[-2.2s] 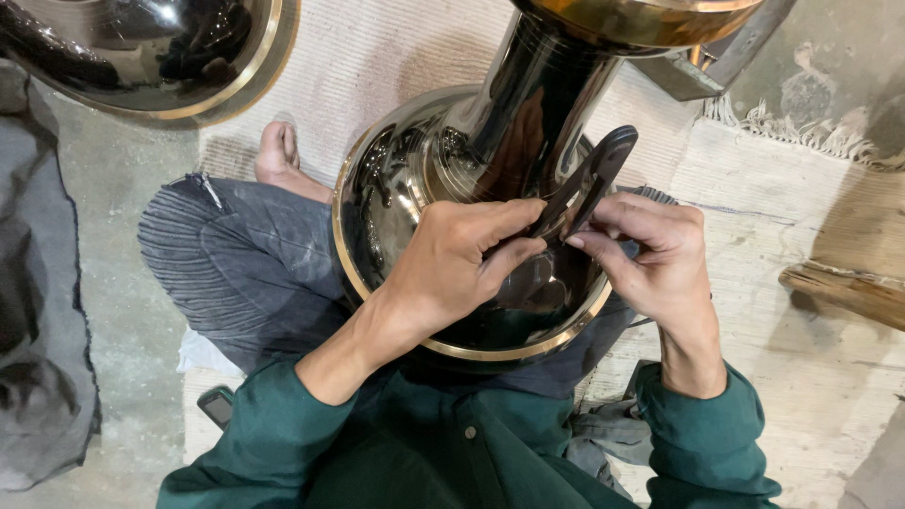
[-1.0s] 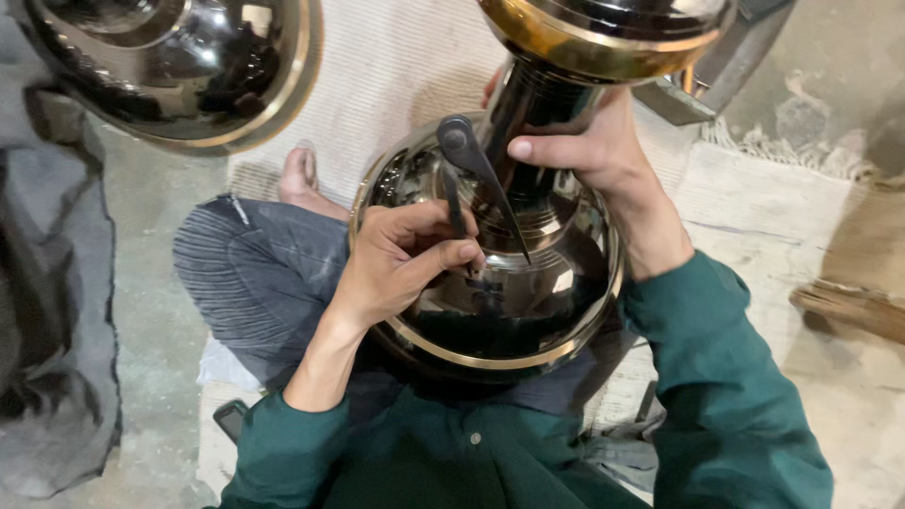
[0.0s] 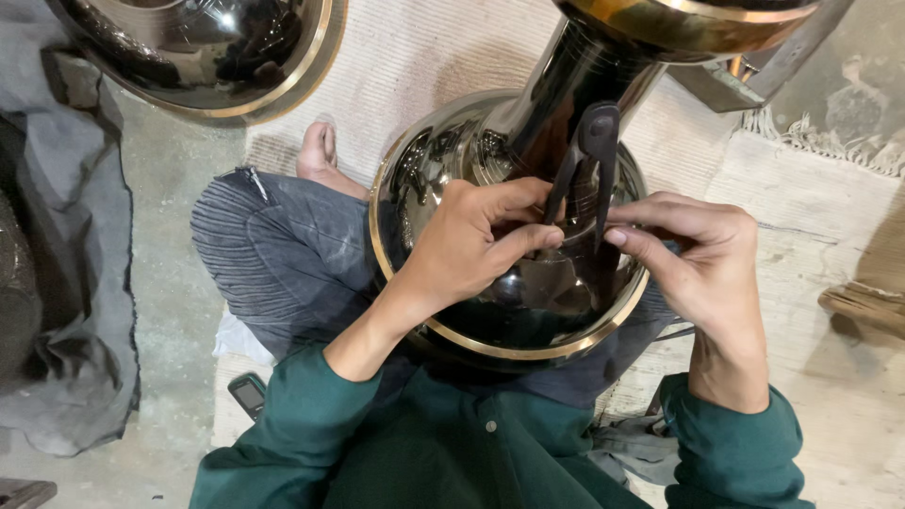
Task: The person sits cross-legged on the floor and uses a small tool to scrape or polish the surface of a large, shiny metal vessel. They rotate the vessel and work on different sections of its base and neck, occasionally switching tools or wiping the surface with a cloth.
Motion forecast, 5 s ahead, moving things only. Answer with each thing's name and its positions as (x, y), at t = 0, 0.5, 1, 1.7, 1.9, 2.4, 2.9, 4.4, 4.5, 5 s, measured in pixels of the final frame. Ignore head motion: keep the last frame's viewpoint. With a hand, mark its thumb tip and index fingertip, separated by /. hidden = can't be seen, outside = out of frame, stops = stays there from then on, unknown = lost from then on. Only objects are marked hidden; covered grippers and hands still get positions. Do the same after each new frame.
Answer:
dark metal divider compass: (587, 167) (587, 172) (601, 181) (608, 184) (604, 186) (601, 185) (517, 173) (592, 168) (592, 168) (601, 173)
left hand: (558, 232)/(563, 204) (555, 235)/(559, 210) (561, 237)/(572, 205) (559, 245)/(567, 211) (559, 245)/(569, 213) (560, 247)/(570, 212) (516, 244)/(514, 242) (562, 237)/(563, 216) stops
right hand: (615, 235)/(613, 213) (610, 237)/(613, 217) (606, 243)/(611, 216) (599, 243)/(603, 218) (597, 242)/(602, 222) (598, 239)/(606, 227) (600, 166)/(640, 10) (613, 236)/(614, 216) (615, 238)/(616, 218) (615, 244)/(619, 223)

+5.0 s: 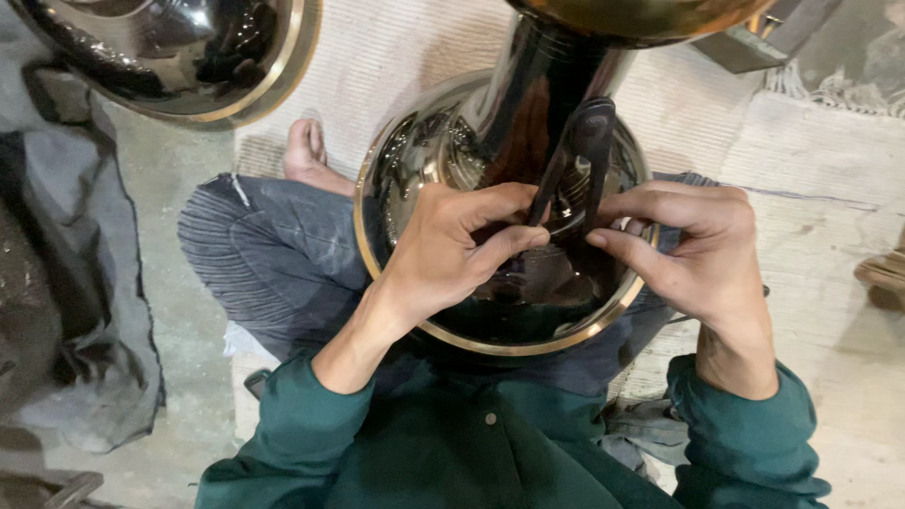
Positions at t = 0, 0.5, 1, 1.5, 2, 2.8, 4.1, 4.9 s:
dark metal divider compass: (580, 158) (594, 169) (589, 167) (582, 164) (582, 163) (502, 139) (577, 149) (590, 158)
left hand: (539, 232)/(541, 210) (545, 236)/(556, 205) (544, 238)/(553, 205) (542, 239)/(548, 207) (538, 236)/(545, 210) (498, 221)/(500, 212) (536, 224)/(547, 189) (540, 230)/(551, 195)
right hand: (601, 235)/(604, 212) (591, 235)/(600, 218) (588, 229)/(593, 200) (586, 225)/(589, 195) (595, 228)/(596, 192) (506, 99)/(553, 5) (591, 225)/(590, 198) (589, 225)/(588, 195)

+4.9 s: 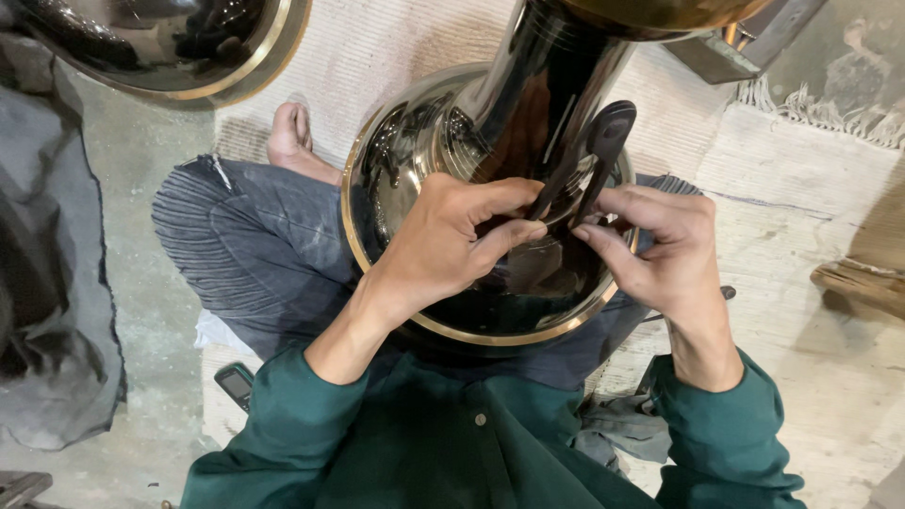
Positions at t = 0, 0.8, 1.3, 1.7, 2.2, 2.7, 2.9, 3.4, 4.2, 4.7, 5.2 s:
dark metal divider compass: (590, 160) (454, 130) (440, 144) (518, 137) (561, 135) (561, 125) (567, 132) (576, 142) (577, 161) (585, 174) (582, 177)
left hand: (541, 227)/(552, 194) (475, 214)/(476, 210) (457, 222)/(461, 218) (513, 220)/(510, 209) (540, 214)/(544, 190) (530, 204)/(540, 178) (529, 208)/(541, 179) (528, 212)/(541, 181) (531, 219)/(544, 188) (533, 221)/(551, 186) (536, 226)/(553, 190)
right hand: (585, 225)/(585, 196) (603, 148)/outside (508, 100)/(558, 9) (625, 133)/(649, 52) (594, 213)/(592, 181) (591, 201)/(591, 166) (588, 203)/(588, 169) (589, 199)/(591, 171) (586, 211)/(594, 179) (587, 217)/(595, 189) (591, 215)/(590, 187)

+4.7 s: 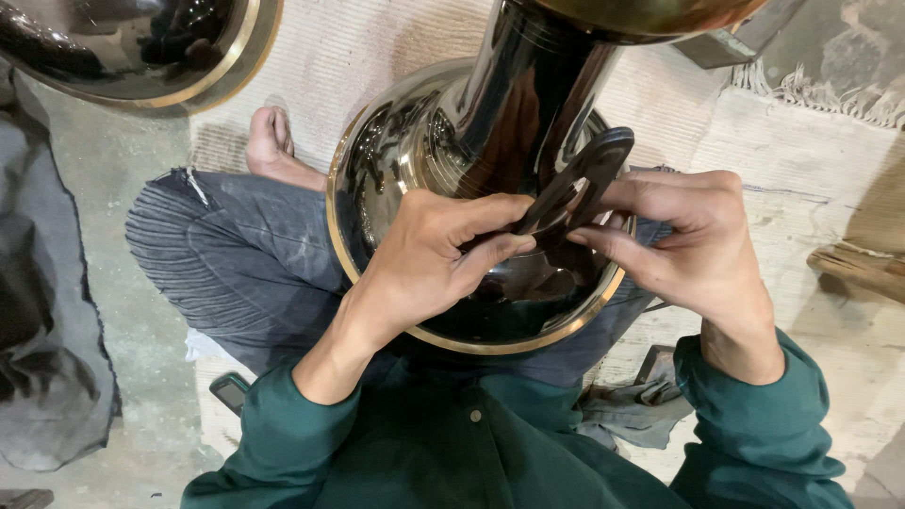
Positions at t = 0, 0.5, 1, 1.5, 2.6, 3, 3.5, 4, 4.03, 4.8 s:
large glossy black metal vase with brass bands: (509, 148) (509, 148) (509, 148) (521, 160) (527, 154) stops
dark metal divider compass: (580, 181) (578, 184) (555, 176) (353, 145) (430, 169) (602, 351) (607, 322) stops
left hand: (526, 240)/(543, 202) (530, 244)/(545, 206) (522, 236)/(531, 210) (419, 208)/(413, 201) (446, 259)/(442, 257) (574, 410)/(582, 385) (527, 366)/(530, 326) (522, 328)/(518, 267) (522, 328)/(519, 266) unknown
right hand: (583, 232)/(590, 203) (587, 228)/(585, 199) (619, 208)/(623, 158) (549, 128)/(521, 41) (625, 210)/(657, 134) (613, 366)/(615, 337) (604, 335)/(609, 318) (658, 303)/(661, 302) (651, 300)/(656, 298) (616, 309)/(625, 305)

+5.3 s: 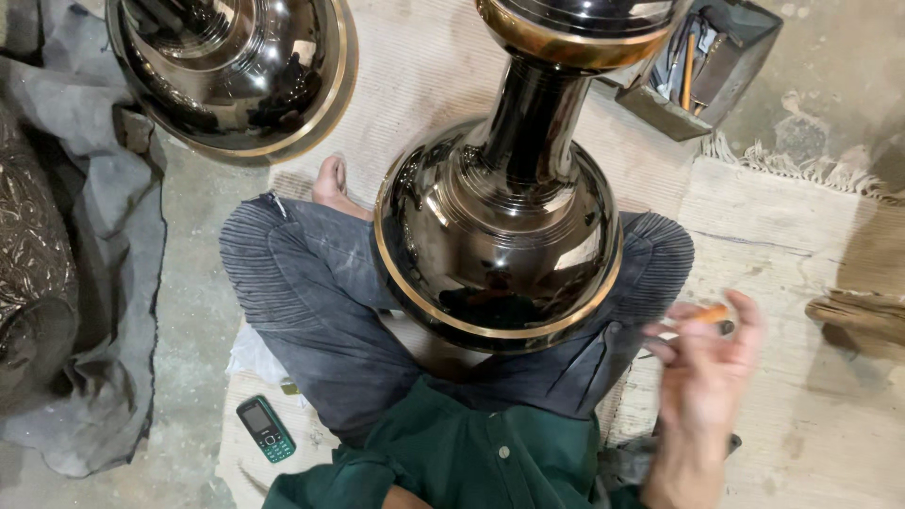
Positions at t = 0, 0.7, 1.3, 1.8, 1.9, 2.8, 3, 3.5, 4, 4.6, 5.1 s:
small orange-handled scribing tool: (703, 317) (579, 266) (575, 254) (575, 257) (576, 259) (576, 257) (576, 255) (573, 257) (574, 261) (617, 274) (573, 255)
right hand: (691, 322)/(728, 291) (545, 271)/(581, 231) (524, 251)/(536, 246) (524, 252)/(533, 254) (523, 254)/(534, 258) (525, 252)/(536, 254) (523, 249)/(535, 252) (521, 250)/(534, 258) (520, 252)/(533, 260) (590, 264)/(606, 273) (523, 250)/(533, 255)

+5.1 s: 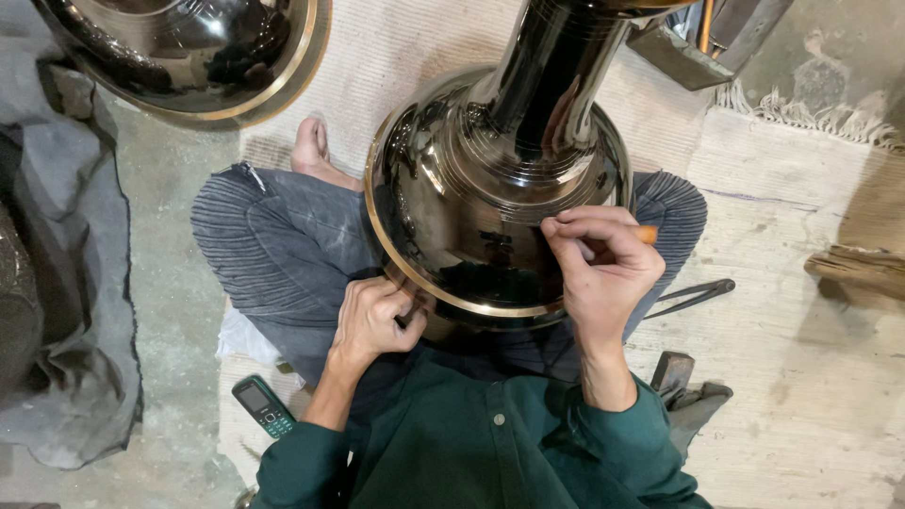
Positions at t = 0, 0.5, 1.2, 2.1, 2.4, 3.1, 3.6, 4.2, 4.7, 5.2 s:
small orange-handled scribing tool: (604, 230) (600, 228) (600, 235) (595, 250) (593, 257) (591, 277) (587, 298) (585, 306) (580, 316) (581, 320)
left hand: (418, 308)/(404, 309) (419, 307)/(409, 304) (420, 307)/(414, 301) (417, 309)/(413, 297) (418, 311)/(417, 296) (419, 311)/(416, 300) (420, 310)/(415, 303) (422, 310)/(420, 302) (422, 309)/(418, 306) (428, 310)/(426, 306)
right hand: (548, 225)/(560, 231) (545, 221)/(559, 229) (548, 226)/(560, 233) (544, 243)/(556, 253) (542, 249)/(555, 260) (541, 264)/(550, 275) (533, 284)/(545, 300) (536, 290)/(547, 311) (532, 299)/(543, 319) (534, 307)/(543, 327)

